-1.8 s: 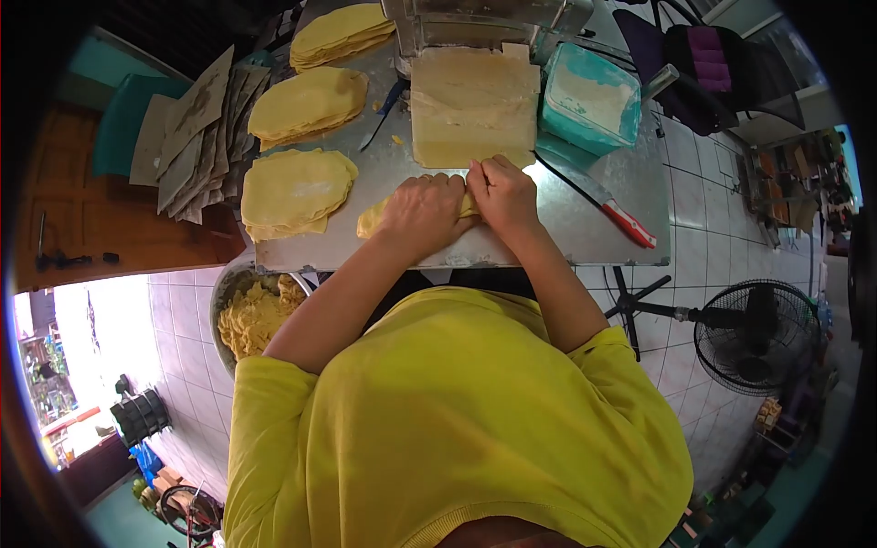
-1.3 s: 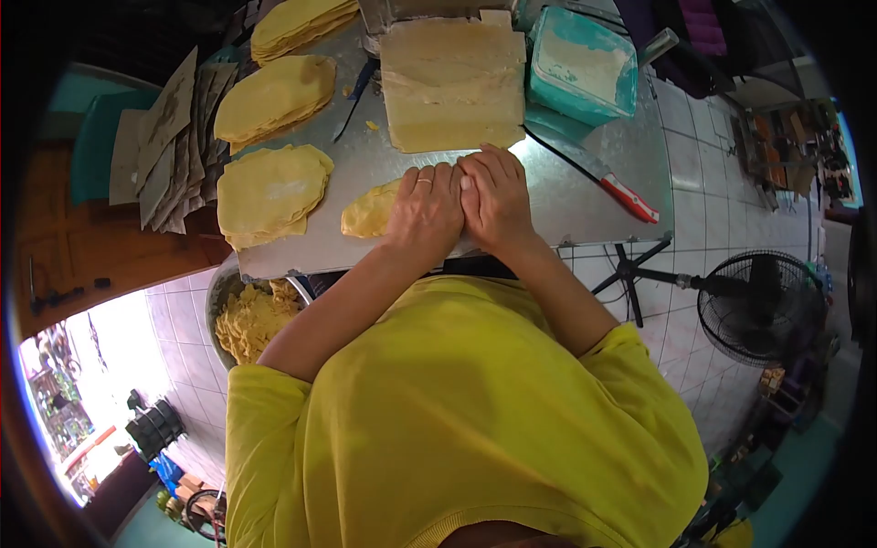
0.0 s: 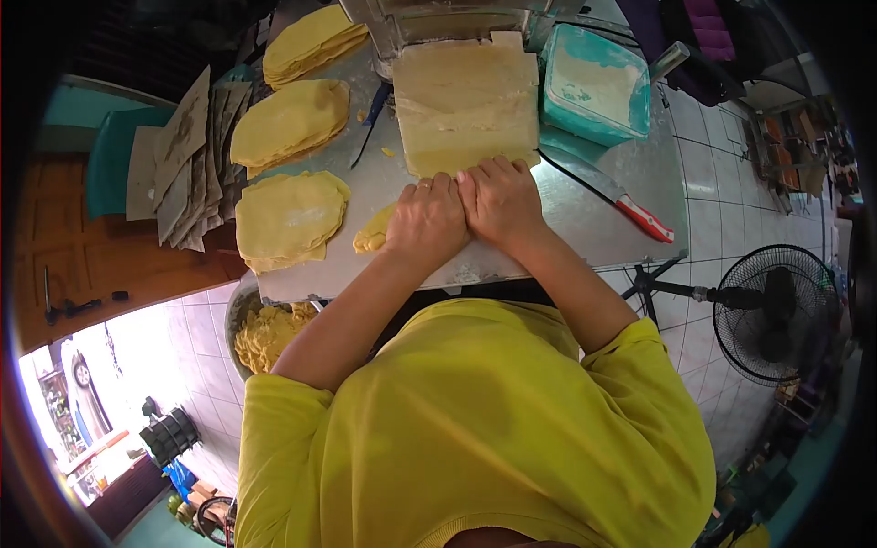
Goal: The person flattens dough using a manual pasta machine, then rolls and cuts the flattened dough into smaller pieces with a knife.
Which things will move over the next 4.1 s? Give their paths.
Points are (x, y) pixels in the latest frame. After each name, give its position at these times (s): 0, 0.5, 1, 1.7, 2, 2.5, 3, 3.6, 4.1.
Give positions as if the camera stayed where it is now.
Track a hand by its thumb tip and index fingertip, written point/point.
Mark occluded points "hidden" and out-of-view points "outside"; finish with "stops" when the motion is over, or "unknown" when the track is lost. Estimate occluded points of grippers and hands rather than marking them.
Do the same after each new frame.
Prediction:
rolled yellow dough log: (438, 215) (440, 238) (435, 229) (427, 223) (425, 260) (418, 217) (415, 212) (420, 243) (424, 241)
left hand: (462, 207)/(452, 193) (468, 226)/(448, 205) (450, 231)/(438, 210) (444, 215)/(428, 209) (449, 261)/(433, 233) (445, 228)/(416, 208) (442, 227)/(408, 197) (427, 270)/(386, 243) (451, 261)/(431, 224)
right hand: (460, 178)/(471, 186) (457, 187)/(475, 200) (444, 206)/(456, 206) (433, 186)/(453, 196) (444, 234)/(457, 230) (428, 189)/(449, 197) (431, 195)/(448, 193) (437, 207)/(471, 212) (434, 230)/(444, 227)

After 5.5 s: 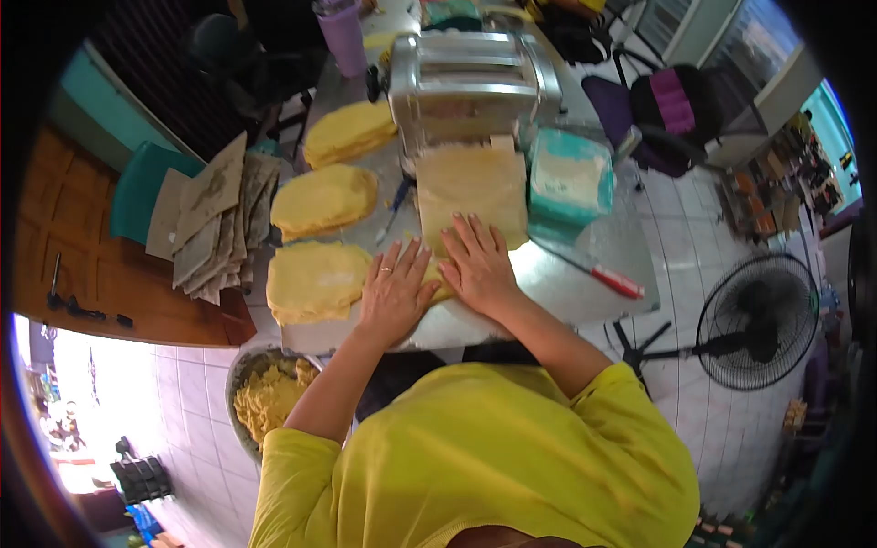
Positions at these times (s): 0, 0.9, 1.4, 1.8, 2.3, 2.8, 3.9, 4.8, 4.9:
rolled yellow dough log: (436, 279) (435, 280) (446, 316) (480, 290) (498, 278) (509, 273) (525, 263) (510, 268) (506, 270)
left hand: (433, 287)/(426, 252) (460, 276)/(433, 225) (456, 337)/(450, 296) (494, 310)/(477, 273) (552, 282)/(538, 257) (561, 280)/(553, 259) (570, 275)/(564, 249) stops
right hand: (446, 264)/(450, 234) (442, 246)/(446, 233) (464, 305)/(473, 294) (518, 259)/(526, 256) (599, 278)/(607, 268) (601, 277)/(610, 266) (605, 275)/(613, 259) (604, 278)/(606, 262) (603, 276)/(606, 263)

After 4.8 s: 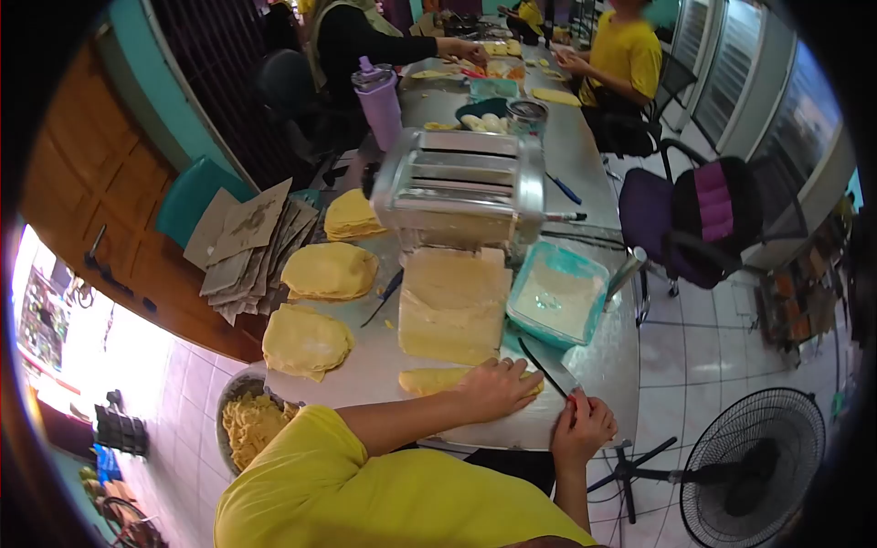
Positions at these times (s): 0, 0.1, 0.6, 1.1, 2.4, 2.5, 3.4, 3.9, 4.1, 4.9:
rolled yellow dough log: (470, 381) (468, 380) (468, 380) (467, 384) (521, 398) stops
red-handled kitchen knife: (563, 388) (564, 385) (564, 385) (561, 396) (587, 427) (590, 427) (584, 432) (572, 429) stops
left hand: (533, 396)/(535, 374) (530, 396)/(535, 374) (519, 404)/(527, 391) (507, 403)/(502, 370) (568, 424)/(564, 401) (569, 423)/(564, 400) (555, 424)/(556, 401) (552, 421)/(553, 403) (550, 421)/(552, 404) (535, 423)/(534, 400)
right hand: (571, 407)/(577, 392) (571, 405)/(577, 391) (565, 406)/(574, 392) (561, 415)/(568, 407) (578, 444)/(582, 448) (580, 444)/(584, 448) (582, 445)/(587, 450) (564, 442)/(572, 450) (565, 434)/(573, 437) (564, 434)/(573, 438)

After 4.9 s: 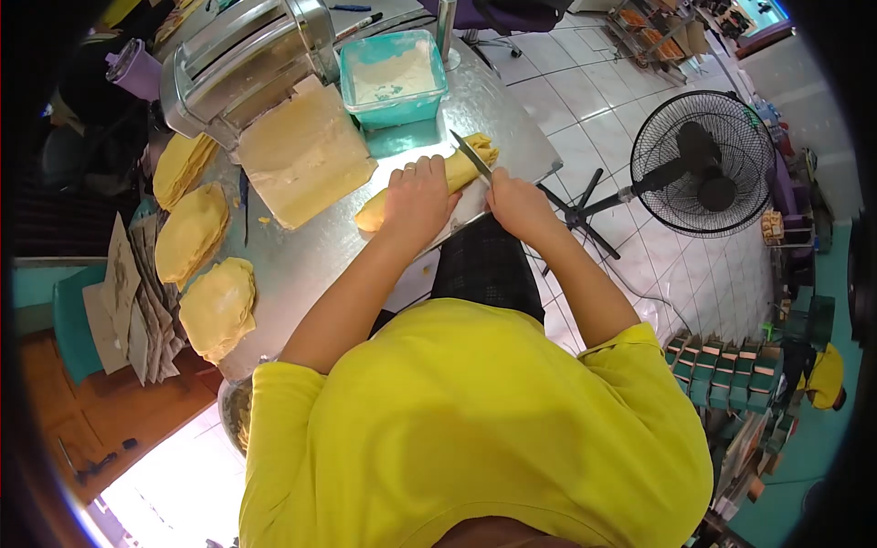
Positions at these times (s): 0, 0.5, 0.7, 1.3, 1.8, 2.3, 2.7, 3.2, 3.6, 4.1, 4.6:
rolled yellow dough log: (425, 185) (421, 187) (422, 187) (420, 188) (419, 190) (415, 197) (419, 194) (415, 197) (411, 201) (410, 198) (401, 206)
red-handled kitchen knife: (491, 177) (480, 190) (468, 181) (480, 194) (451, 190) (464, 202) (445, 213) (442, 206) (436, 231) (417, 209) (438, 240)
left hand: (455, 194)/(436, 174) (453, 194)/(439, 178) (452, 196)/(439, 179) (440, 204)/(422, 187) (437, 206)/(421, 191) (423, 220)/(403, 185) (417, 220)/(404, 202) (413, 223)/(397, 197) (404, 227)/(390, 205) (402, 225)/(390, 206) (392, 241)/(376, 211)
right hand: (491, 187)/(502, 187) (487, 208)/(497, 207) (482, 200)/(486, 196) (485, 214)/(497, 212) (463, 212)/(469, 205) (470, 223)/(480, 219) (451, 233)/(463, 229) (453, 224)/(460, 219) (442, 251)/(457, 243) (427, 231)/(435, 221) (443, 267)/(457, 260)

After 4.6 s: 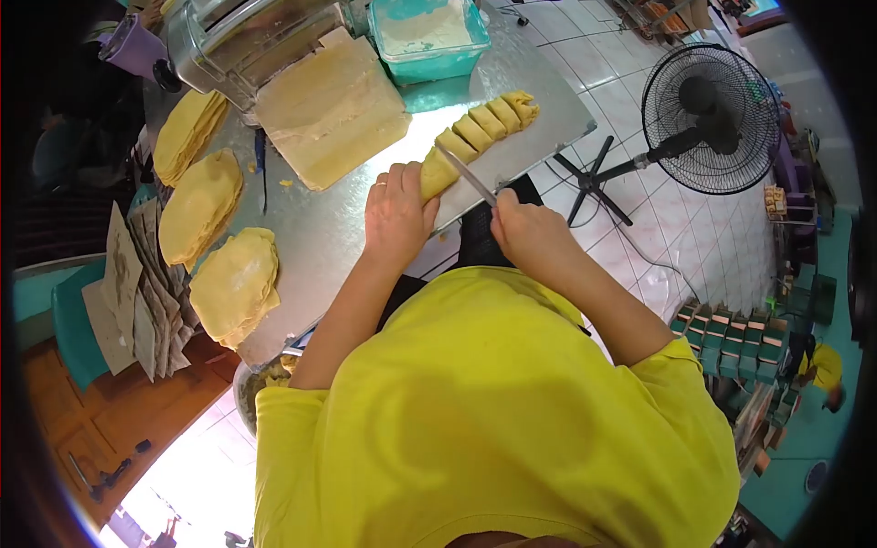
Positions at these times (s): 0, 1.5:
red-handled kitchen knife: (488, 196) (445, 204)
left hand: (436, 198)/(420, 166) (418, 211)/(401, 191)
right hand: (494, 223)/(508, 216) (458, 227)/(470, 218)

